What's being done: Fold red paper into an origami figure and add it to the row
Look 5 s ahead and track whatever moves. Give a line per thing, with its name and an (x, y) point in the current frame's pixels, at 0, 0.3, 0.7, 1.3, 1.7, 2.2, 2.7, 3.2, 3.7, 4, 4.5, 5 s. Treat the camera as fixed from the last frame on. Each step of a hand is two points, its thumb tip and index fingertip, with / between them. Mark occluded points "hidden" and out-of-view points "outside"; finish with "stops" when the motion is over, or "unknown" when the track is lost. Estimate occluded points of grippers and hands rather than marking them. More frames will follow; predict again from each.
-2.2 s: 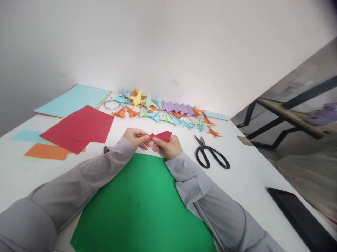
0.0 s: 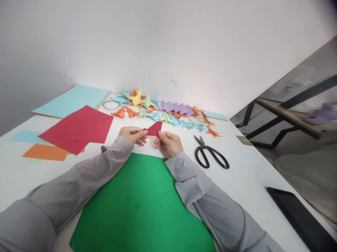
small folded red origami paper: (154, 130) (157, 132) (154, 135) (152, 134) (154, 138) (155, 139) (161, 136) (159, 137) (160, 135) (156, 139) (159, 134) (158, 134)
left hand: (149, 131)/(147, 133) (147, 133)/(149, 128) (145, 134)/(150, 130) (150, 133)/(145, 132) (153, 137)/(147, 135) (147, 132)/(149, 130) (146, 133)/(146, 122) (147, 128)/(144, 136) (147, 129)/(145, 132) (151, 140)/(153, 134) (151, 137)/(149, 127) (151, 139)/(147, 136)
right hand: (159, 131)/(158, 139) (168, 125)/(155, 138) (154, 136)/(154, 140) (155, 134)/(153, 140) (151, 138)/(151, 140) (152, 138)/(152, 140) (158, 133)/(160, 135) (156, 134)/(158, 136) (157, 133)/(159, 136) (158, 132)/(155, 131) (154, 137)/(154, 134) (151, 142)/(160, 121)

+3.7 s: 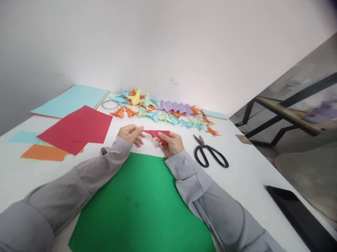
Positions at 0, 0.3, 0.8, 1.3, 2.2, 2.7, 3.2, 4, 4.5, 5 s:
left hand: (146, 129)/(144, 132) (150, 140)/(152, 133) (150, 137)/(149, 127) (151, 139)/(146, 136) (149, 141)/(148, 138) (152, 141)/(149, 137) (150, 141)/(149, 138) (149, 138)/(150, 134) (150, 137)/(152, 133) (146, 136)/(153, 133)
right hand: (156, 133)/(158, 135) (157, 131)/(154, 130) (153, 137)/(153, 134) (151, 141)/(160, 120) (148, 142)/(149, 138) (150, 139)/(150, 138) (151, 139)/(150, 138) (152, 138)/(151, 134) (154, 137)/(154, 134) (155, 137)/(155, 134)

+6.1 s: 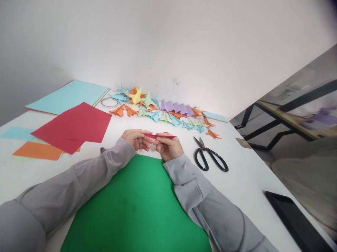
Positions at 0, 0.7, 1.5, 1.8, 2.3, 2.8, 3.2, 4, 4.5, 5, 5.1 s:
small folded red origami paper: (161, 137) (159, 136) (157, 135) (156, 136) (157, 140) (157, 144) (155, 151) (155, 152) stops
left hand: (145, 137)/(152, 134) (152, 138)/(151, 134) (153, 136)/(148, 125) (153, 141)/(148, 124) (153, 142)/(147, 123) (154, 136)/(148, 141) (155, 143)/(146, 145) (153, 138)/(146, 141) (152, 138)/(147, 140) (148, 137)/(149, 134) (149, 138)/(148, 135)
right hand: (156, 138)/(156, 134) (154, 139)/(153, 135) (169, 129)/(155, 126) (153, 139)/(158, 126) (149, 144)/(154, 128) (157, 134)/(160, 125) (147, 148)/(151, 146) (147, 147)/(149, 146) (148, 144)/(148, 146) stops

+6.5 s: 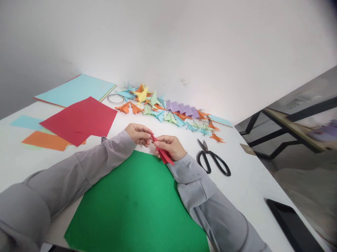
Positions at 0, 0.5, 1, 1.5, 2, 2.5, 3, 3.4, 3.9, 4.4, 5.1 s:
left hand: (153, 138)/(153, 134) (153, 137)/(152, 136) (152, 136)/(151, 137) (158, 138)/(152, 139) (158, 138)/(153, 138) (156, 133)/(152, 139) (153, 131)/(152, 138) (157, 132)/(151, 139) (161, 134)/(149, 137) (161, 142)/(151, 143) (161, 143)/(153, 144)

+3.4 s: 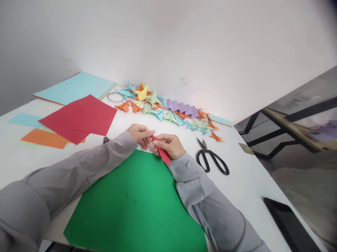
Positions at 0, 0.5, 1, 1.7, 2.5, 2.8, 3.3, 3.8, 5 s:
left hand: (156, 130)/(151, 137) (160, 133)/(148, 135) (161, 140)/(150, 142) (160, 141)/(152, 143) (162, 143)/(151, 143) (162, 140)/(150, 141) (160, 137)/(152, 139) (159, 135)/(151, 138) (157, 129)/(150, 134)

